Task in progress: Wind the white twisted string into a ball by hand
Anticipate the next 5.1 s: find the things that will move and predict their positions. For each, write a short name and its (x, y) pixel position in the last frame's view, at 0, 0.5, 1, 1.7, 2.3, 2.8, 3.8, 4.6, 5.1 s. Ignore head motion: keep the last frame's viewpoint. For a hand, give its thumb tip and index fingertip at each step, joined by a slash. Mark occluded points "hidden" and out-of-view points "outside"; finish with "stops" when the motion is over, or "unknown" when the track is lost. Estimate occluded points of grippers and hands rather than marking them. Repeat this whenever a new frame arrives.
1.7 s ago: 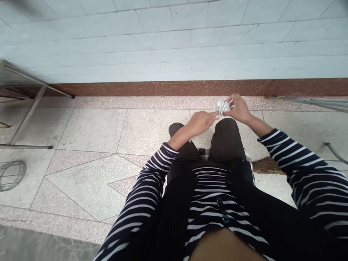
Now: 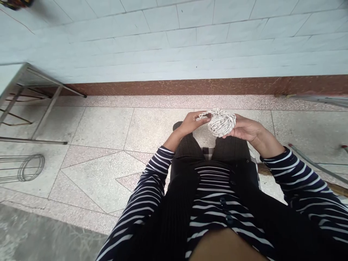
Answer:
ball of white twisted string: (222, 123) (224, 133) (246, 133) (227, 130) (229, 125) (231, 133) (234, 87) (224, 94) (224, 100)
left hand: (212, 119)/(211, 115) (190, 93)/(190, 102) (180, 105)/(180, 107) (198, 91)/(198, 102) (211, 122)/(214, 110) (201, 103)/(202, 105) (214, 126)/(210, 134) (214, 126)/(210, 133) (209, 117)/(206, 124)
right hand: (223, 127)/(215, 119) (227, 139)/(216, 130) (244, 131)/(234, 125) (232, 137)/(221, 128) (231, 130)/(219, 120) (235, 140)/(221, 129) (225, 97)/(236, 83) (221, 100)/(227, 89) (224, 108)/(225, 95)

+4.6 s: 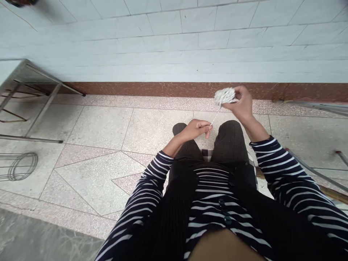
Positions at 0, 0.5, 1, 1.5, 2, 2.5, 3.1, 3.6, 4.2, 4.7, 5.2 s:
ball of white twisted string: (225, 96) (224, 103) (212, 128) (230, 90) (217, 120) (239, 96) (290, 71) (222, 90) (243, 71) (214, 118) (230, 93)
left hand: (214, 128)/(210, 135) (209, 119)/(206, 125) (209, 120)/(206, 124) (209, 124)/(207, 130) (208, 113)/(208, 116) (205, 119)/(208, 125) (173, 107)/(176, 111) (220, 118)/(221, 114) (212, 117)/(212, 126) (205, 117)/(200, 125) (210, 127)/(207, 133)
right hand: (221, 103)/(228, 92) (224, 111)/(225, 98) (215, 132)/(212, 126) (224, 100)/(228, 88) (219, 128)/(217, 114) (238, 104)/(234, 91) (291, 80)/(282, 59) (218, 97)/(221, 80) (239, 81)/(241, 70) (213, 126)/(211, 113) (223, 102)/(231, 94)

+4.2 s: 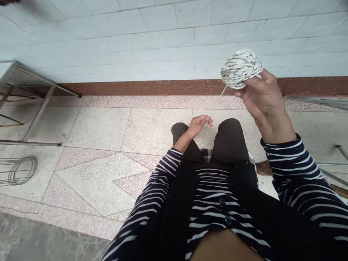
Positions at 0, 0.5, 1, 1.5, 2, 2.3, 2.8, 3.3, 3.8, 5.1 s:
ball of white twisted string: (241, 68) (213, 117) (228, 91) (212, 128) (235, 90) (242, 86) (208, 129) (231, 91) (223, 113) (233, 87)
left hand: (211, 116)/(211, 125) (203, 117)/(199, 125) (209, 127)/(206, 133) (204, 117)/(205, 119) (201, 122)/(199, 130) (197, 122)/(196, 129) (203, 114)/(202, 120) (210, 126)/(205, 133) (209, 111)/(208, 115) (214, 128)/(210, 137)
right hand: (237, 80)/(239, 68) (212, 125)/(209, 112) (222, 101)/(229, 92) (217, 137)/(209, 124) (235, 96)/(234, 81) (237, 95)/(242, 81) (212, 134)/(213, 125) (225, 102)/(232, 89) (223, 122)/(217, 104) (224, 95)/(233, 83)

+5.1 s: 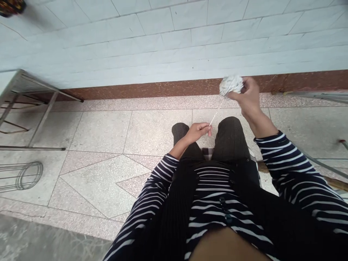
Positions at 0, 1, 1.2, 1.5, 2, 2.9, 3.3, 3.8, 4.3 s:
ball of white twisted string: (231, 86) (222, 124) (217, 136) (225, 110) (225, 99) (220, 122) (220, 121) (229, 86) (212, 123)
left hand: (213, 127)/(210, 136) (196, 112)/(198, 116) (190, 100)/(194, 102) (200, 118)/(199, 124) unknown
right hand: (223, 94)/(230, 82) (227, 133)/(217, 117) (224, 144)/(210, 129) (222, 119)/(219, 106) (219, 107)/(227, 95) (224, 129)/(218, 117) (224, 128)/(219, 114) (222, 92)/(232, 81) (217, 130)/(214, 119)

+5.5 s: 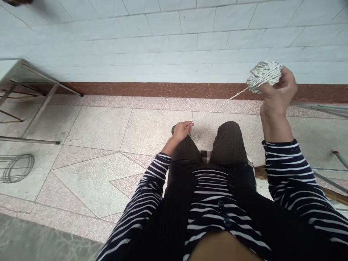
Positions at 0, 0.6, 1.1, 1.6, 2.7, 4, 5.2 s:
ball of white twisted string: (264, 75) (246, 85) (223, 83) (277, 26) (212, 130) (213, 132) (213, 128)
left hand: (191, 124)/(189, 131) (187, 124)/(187, 127) (218, 104)/(218, 111) (210, 130)/(206, 138) (207, 121)/(205, 126) (204, 122)/(207, 125) (208, 120)/(206, 125)
right hand: (257, 82)/(270, 69) (239, 94)/(249, 79) (219, 89)/(223, 77) (262, 40)/(264, 23) (216, 134)/(212, 126) (217, 136)/(213, 129) (215, 131)/(210, 123)

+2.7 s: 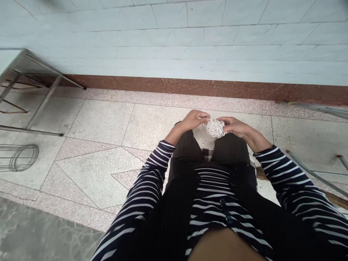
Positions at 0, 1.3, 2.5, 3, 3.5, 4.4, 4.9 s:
ball of white twisted string: (215, 128) (216, 131) (216, 127) (222, 129) (230, 101) (236, 97) (260, 76)
left hand: (210, 120)/(208, 124) (207, 121)/(210, 123) (212, 119)/(209, 123) (203, 113)/(199, 120) (212, 128)/(210, 131) (216, 125)/(215, 129) (211, 125)/(207, 130)
right hand: (219, 133)/(215, 125) (220, 135)/(216, 128) (218, 129)/(213, 122) (227, 132)/(220, 122) (223, 108)/(228, 96) (235, 102)/(240, 95) (259, 88)/(265, 71)

